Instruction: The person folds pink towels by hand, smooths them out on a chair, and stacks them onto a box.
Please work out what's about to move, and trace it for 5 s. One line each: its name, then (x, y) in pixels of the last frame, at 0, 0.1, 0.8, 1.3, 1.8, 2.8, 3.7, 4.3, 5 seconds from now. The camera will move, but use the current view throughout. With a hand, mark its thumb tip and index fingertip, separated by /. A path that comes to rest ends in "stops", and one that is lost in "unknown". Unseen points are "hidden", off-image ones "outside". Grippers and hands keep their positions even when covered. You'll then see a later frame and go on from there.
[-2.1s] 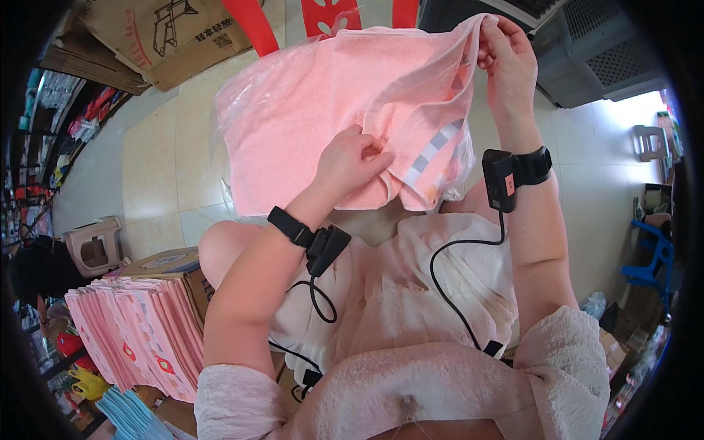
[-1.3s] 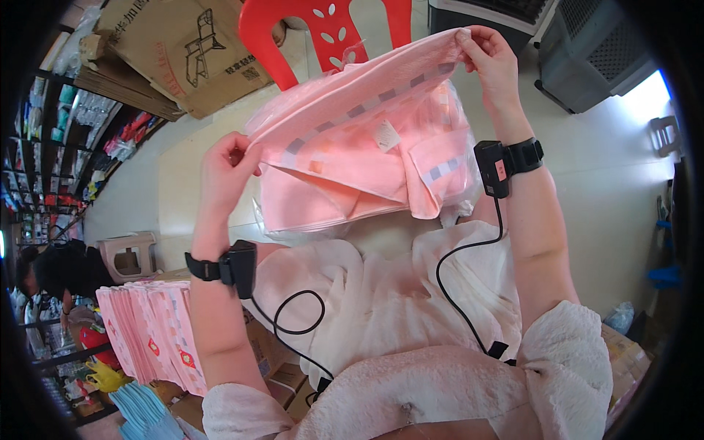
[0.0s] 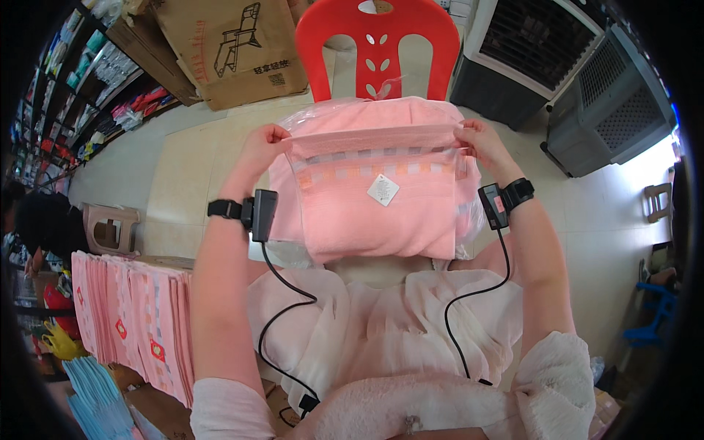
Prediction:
pink towel with checkered stripes: (380, 192) (381, 196) (378, 189) (377, 193) (377, 191) (391, 49) (380, 177) (377, 190) (380, 189)
left hand: (287, 146)/(287, 141) (296, 149)/(295, 144) (307, 144)/(305, 147) (308, 146)/(301, 148) (301, 144)/(297, 143) (227, 112)/(232, 92) (289, 212)/(290, 210) (300, 230)/(306, 225) (303, 230)/(309, 225)
right hand: (456, 130)/(457, 127) (454, 136)/(454, 131) (441, 133)/(445, 129) (440, 134)/(448, 135) (449, 142)/(452, 142) (536, 80)/(529, 75) (461, 204)/(455, 198) (430, 202)/(431, 197) (501, 142)/(503, 136)

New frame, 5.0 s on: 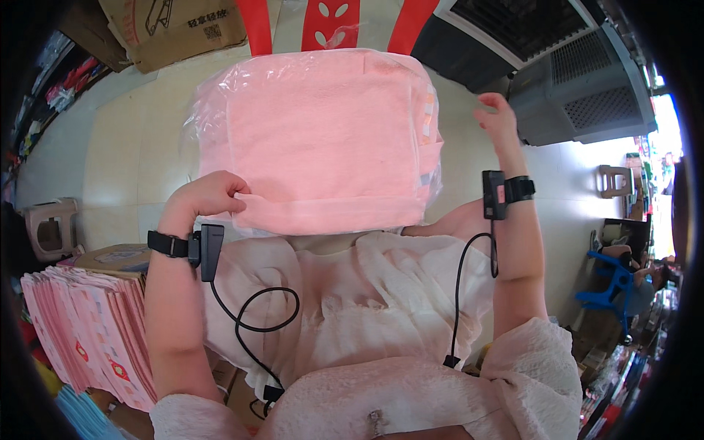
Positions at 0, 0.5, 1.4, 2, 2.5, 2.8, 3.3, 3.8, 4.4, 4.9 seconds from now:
right hand: (468, 107)/(471, 102) (386, 166)/(388, 159) (392, 165)/(392, 162) (390, 169)/(392, 166) (388, 162)/(390, 156) (386, 162)/(389, 159) (386, 157)/(388, 153) (385, 156)/(387, 150) (384, 154)/(386, 151) (390, 105)/(384, 98)

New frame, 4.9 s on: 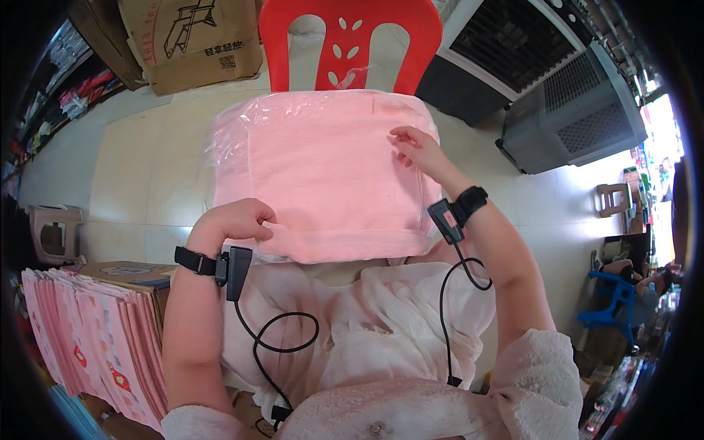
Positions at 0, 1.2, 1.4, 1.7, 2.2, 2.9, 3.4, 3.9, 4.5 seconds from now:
left hand: (266, 239)/(272, 232) (264, 235)/(266, 229) (262, 230)/(263, 225) (261, 229)/(260, 225) (248, 200)/(251, 189) (254, 208)/(252, 204) (257, 211)/(258, 201) (254, 215)/(249, 214) (249, 207)/(247, 204)
right hand: (396, 142)/(390, 136) (417, 153)/(413, 151) (405, 239)/(404, 227) (424, 237)/(420, 236) (413, 179)/(412, 170) (407, 188)/(410, 180) (410, 182)/(413, 178) (411, 179)/(414, 175) (420, 172)/(423, 175)

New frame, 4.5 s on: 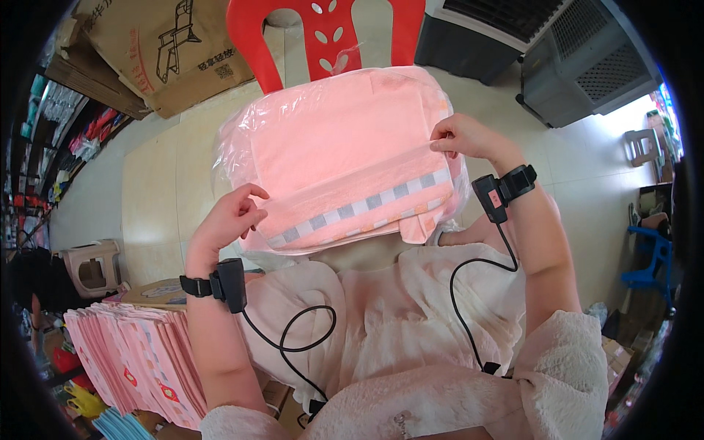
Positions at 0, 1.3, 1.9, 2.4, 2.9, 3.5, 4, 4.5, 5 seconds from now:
pink towel with checkered stripes: (347, 170) (347, 156) (348, 156) (344, 157) (347, 162) (352, 162) (348, 156) (345, 98) (303, 117)
left hand: (262, 213)/(260, 211) (256, 142)/(257, 144) (259, 142)/(256, 147) (256, 143)/(253, 149) (257, 142)/(257, 151) (255, 144)/(255, 152) (242, 147)/(240, 149) (189, 143)/(179, 139) (160, 162)/(153, 158)
right hand: (435, 146)/(439, 148) (423, 100)/(418, 94) (408, 110)/(405, 97) (381, 114)/(382, 104) (399, 102)/(409, 99) (409, 99)/(417, 101) (434, 102)/(434, 98) (493, 73)/(490, 59) (461, 29)/(458, 16)

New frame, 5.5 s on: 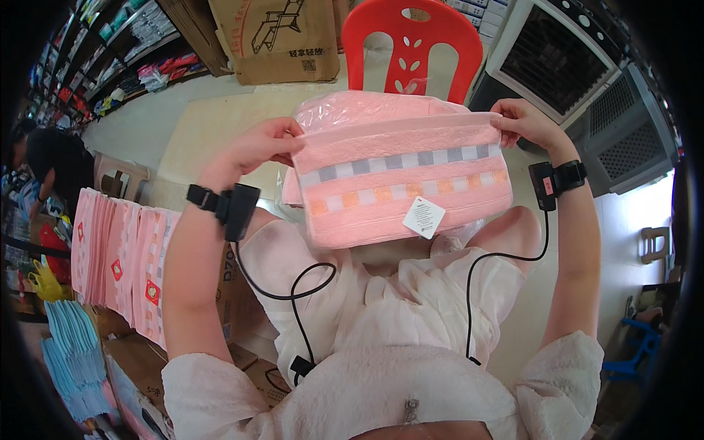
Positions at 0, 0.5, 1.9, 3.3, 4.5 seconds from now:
pink towel with checkered stripes: (404, 181) (467, 154) (391, 152) (366, 189) (165, 283)
left hand: (304, 143)/(304, 142) (409, 190)/(413, 183) (390, 214)/(396, 208) (301, 194)/(317, 190) (154, 328)/(157, 324)
right hand: (494, 119)/(495, 123) (518, 68)/(515, 67) (414, 186)/(425, 223) (474, 125)/(452, 109) (181, 213)/(182, 205)

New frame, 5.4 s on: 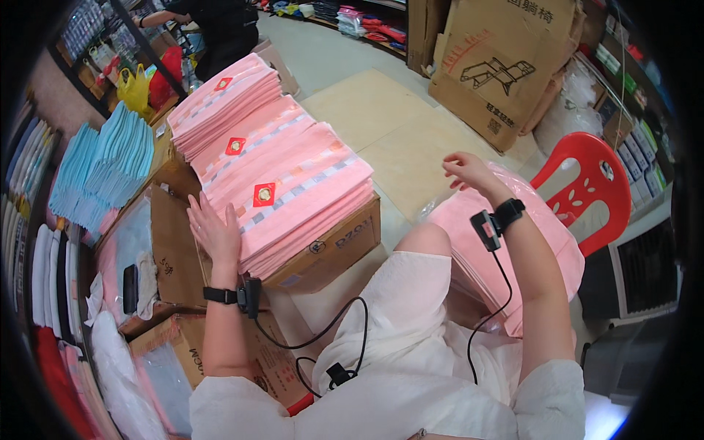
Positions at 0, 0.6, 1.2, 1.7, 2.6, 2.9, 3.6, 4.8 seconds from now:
pink towel with checkered stripes: (523, 247) (523, 247) (523, 247) (512, 251) (517, 254) (514, 248) (505, 250) (526, 273)
left hand: (230, 202)/(204, 188) (244, 203)/(230, 185) (423, 166)/(420, 155) (453, 210)/(437, 223) (442, 207)/(436, 206) (432, 201)/(429, 196) (419, 223)/(413, 224) (527, 251)/(528, 254)
right hand: (450, 167)/(450, 167) (495, 240)/(501, 246) (539, 284)/(544, 283) (531, 313)/(542, 303) (576, 294)/(577, 295) (574, 286)/(576, 283) (568, 285)/(568, 282) (543, 276)/(543, 248)

